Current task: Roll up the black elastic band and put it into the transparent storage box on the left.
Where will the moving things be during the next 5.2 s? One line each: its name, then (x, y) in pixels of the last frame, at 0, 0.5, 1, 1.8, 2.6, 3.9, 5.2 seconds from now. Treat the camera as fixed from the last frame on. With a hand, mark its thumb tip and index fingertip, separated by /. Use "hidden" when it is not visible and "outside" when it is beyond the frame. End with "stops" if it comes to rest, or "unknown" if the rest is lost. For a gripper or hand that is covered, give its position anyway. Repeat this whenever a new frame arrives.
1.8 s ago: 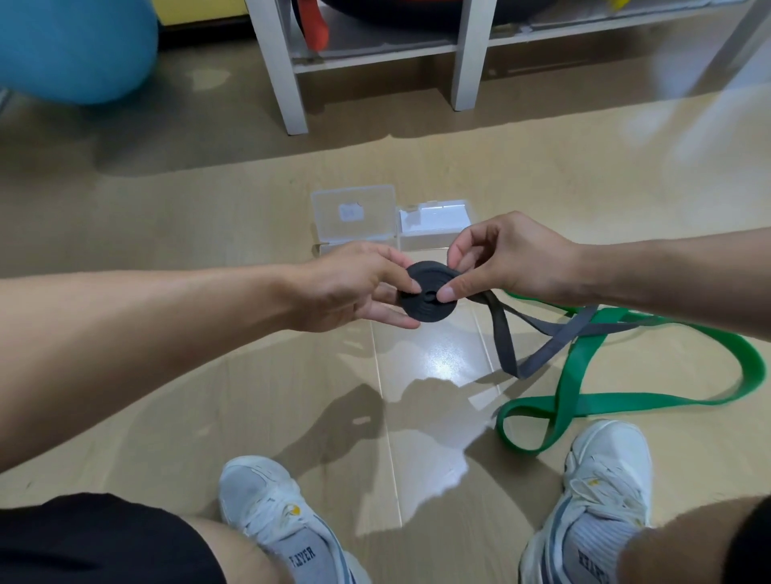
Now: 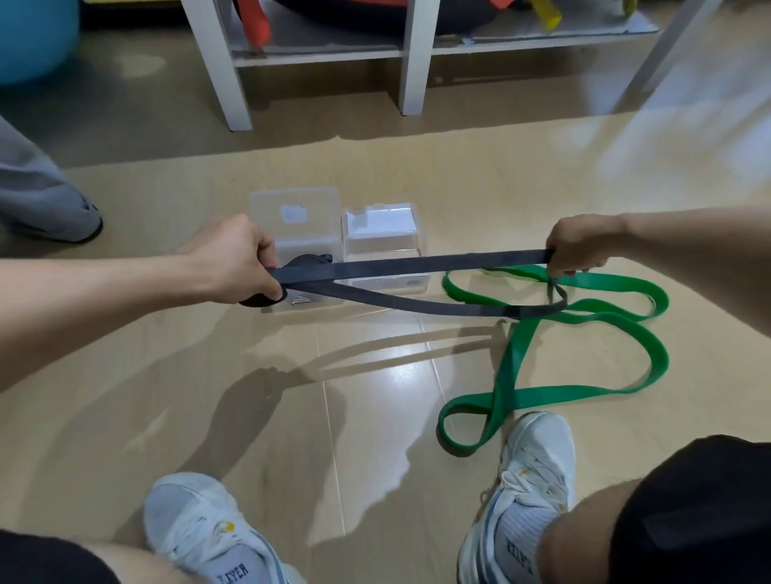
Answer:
black elastic band: (361, 279) (354, 293) (337, 283) (353, 293) (364, 296) (361, 302) (351, 303)
left hand: (276, 296)/(264, 284) (237, 284)/(224, 272) (337, 292)/(316, 274) (364, 305)/(351, 284) (362, 307)/(353, 290) (366, 305)/(357, 285) (350, 318)/(345, 293)
right hand: (559, 272)/(565, 274) (581, 288)/(573, 284) (475, 279)/(479, 268) (363, 291)/(364, 278) (369, 298)/(372, 279) (375, 300)/(382, 287) (379, 308)/(384, 288)

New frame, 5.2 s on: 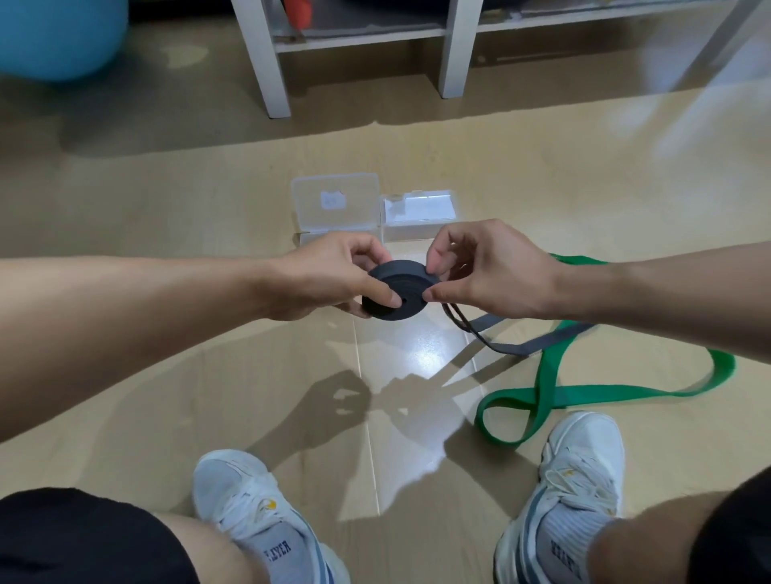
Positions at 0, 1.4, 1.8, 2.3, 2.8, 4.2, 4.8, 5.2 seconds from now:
black elastic band: (398, 290) (409, 288) (408, 298) (410, 290) (407, 301) (411, 310) (407, 311) (406, 301)
left hand: (396, 306)/(391, 280) (401, 302)/(393, 287) (416, 307)/(403, 287) (404, 299)/(393, 286) (409, 303)/(397, 291) (413, 315)/(403, 301) (426, 327)/(406, 302) (416, 319)/(409, 308)
right hand: (426, 297)/(433, 275) (421, 287)/(433, 261) (427, 299)/(440, 271) (431, 299)/(444, 269) (421, 302)/(434, 281) (429, 311)/(423, 297) (414, 312)/(409, 289) (420, 299)/(427, 273)

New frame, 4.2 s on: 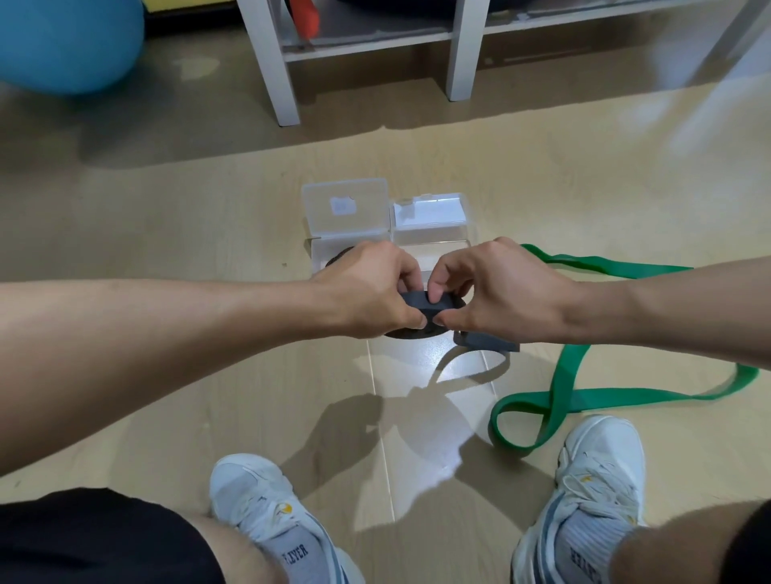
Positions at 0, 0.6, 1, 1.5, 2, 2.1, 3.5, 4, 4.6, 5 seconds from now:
black elastic band: (424, 315) (419, 316) (419, 306) (426, 306) (420, 303) (416, 300) (415, 293) (425, 308) (428, 330) (422, 313)
left hand: (426, 320)/(415, 306) (439, 332)/(418, 307) (429, 324)/(422, 313) (438, 318)/(425, 302) (418, 321)/(411, 307) (413, 319)/(408, 303) (405, 324)/(408, 298) (422, 322)/(407, 306) (437, 333)/(425, 319) (406, 322)/(400, 311)
right hand: (441, 316)/(436, 302) (427, 317)/(422, 294) (432, 304)/(439, 278) (433, 305)/(428, 279) (436, 298)/(446, 278) (443, 303)/(453, 278) (445, 293)/(451, 273) (433, 304)/(443, 281) (434, 321)/(438, 298) (439, 297)/(439, 274)

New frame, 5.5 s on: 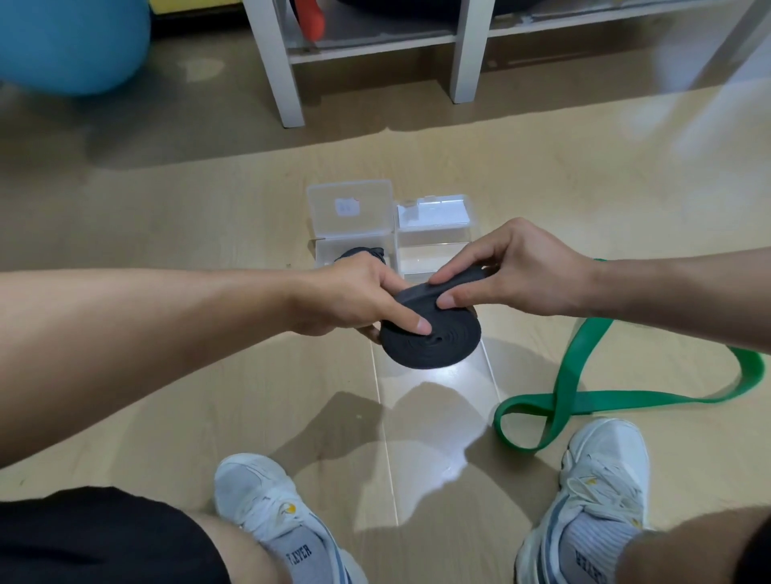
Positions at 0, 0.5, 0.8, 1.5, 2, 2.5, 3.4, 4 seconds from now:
black elastic band: (431, 325) (432, 334) (408, 328) (407, 308) (415, 303) (400, 271) (398, 280) (387, 309)
frosted plastic box with small lid sticker: (353, 234) (353, 234) (353, 234) (353, 234) (353, 234) (353, 234) (350, 264) (381, 267)
left hand: (424, 332)/(427, 327) (436, 347)/(429, 327) (427, 341)/(408, 327) (421, 304)/(415, 288) (420, 279)/(416, 277) (408, 222)/(404, 231) (346, 339)/(354, 342) (358, 328)/(363, 315)
right hand: (440, 301)/(432, 281) (437, 319)/(425, 297) (429, 307)/(419, 288) (446, 296)/(439, 271) (437, 292)/(429, 253) (414, 245)/(407, 221) (410, 265)/(411, 254) (396, 293)/(394, 279)

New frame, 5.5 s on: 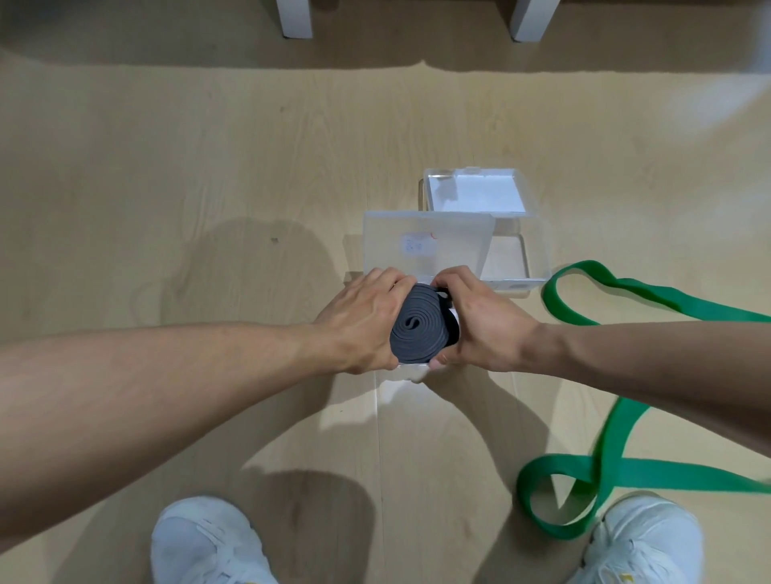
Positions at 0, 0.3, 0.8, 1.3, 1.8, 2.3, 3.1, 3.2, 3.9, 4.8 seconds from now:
left hand: (402, 359)/(412, 285) (399, 360)/(412, 287) (401, 363)/(410, 294) (408, 362)/(409, 287) (413, 364)/(411, 288) (409, 360)/(404, 292) (414, 357)/(402, 293) (411, 356)/(402, 291) (411, 355)/(410, 289) (407, 355)/(408, 302)
right hand: (431, 365)/(433, 287) (422, 368)/(430, 289) (422, 369)/(429, 290) (421, 370)/(428, 287) (424, 370)/(429, 286) (415, 365)/(429, 275) (432, 360)/(424, 285) (433, 359)/(426, 285) (429, 355)/(427, 281) (437, 351)/(430, 299)

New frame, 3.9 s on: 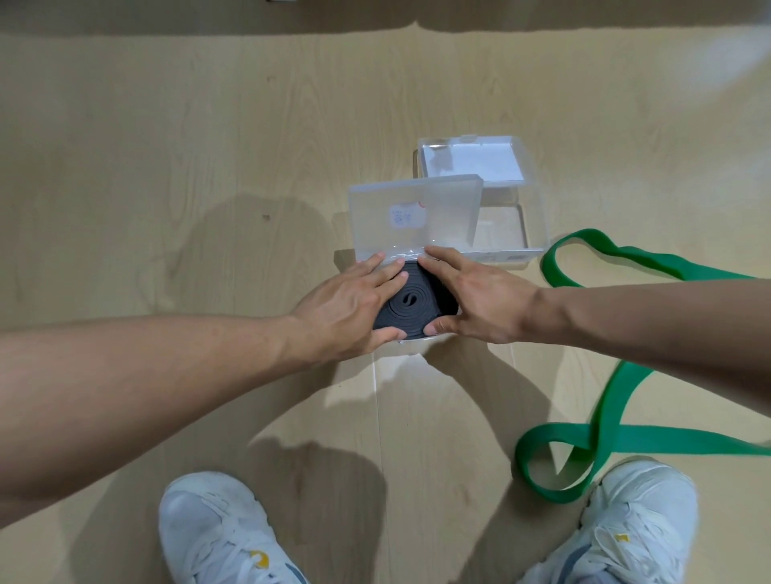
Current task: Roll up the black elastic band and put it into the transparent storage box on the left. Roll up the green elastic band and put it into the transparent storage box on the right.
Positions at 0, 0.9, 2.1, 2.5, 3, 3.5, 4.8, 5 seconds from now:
black elastic band: (412, 300) (411, 299) (410, 299) (410, 300) (410, 298) (417, 296) (400, 284) (400, 284)
frosted plastic box with small lid sticker: (414, 253) (413, 254) (415, 258) (415, 258) (415, 258) (415, 258) (402, 269) (416, 262)
left hand: (407, 329)/(405, 263) (403, 329)/(403, 276) (405, 338)/(397, 334) (407, 331)/(395, 343) (411, 327)/(395, 337) (411, 337)/(392, 306) (391, 268)/(387, 193) (409, 219)/(458, 201)
right hand: (426, 328)/(422, 253) (433, 324)/(426, 272) (434, 321)/(423, 306) (429, 329)/(449, 307) (428, 325)/(447, 294) (423, 211)/(432, 131) (446, 224)/(453, 196) (555, 191)/(570, 185)

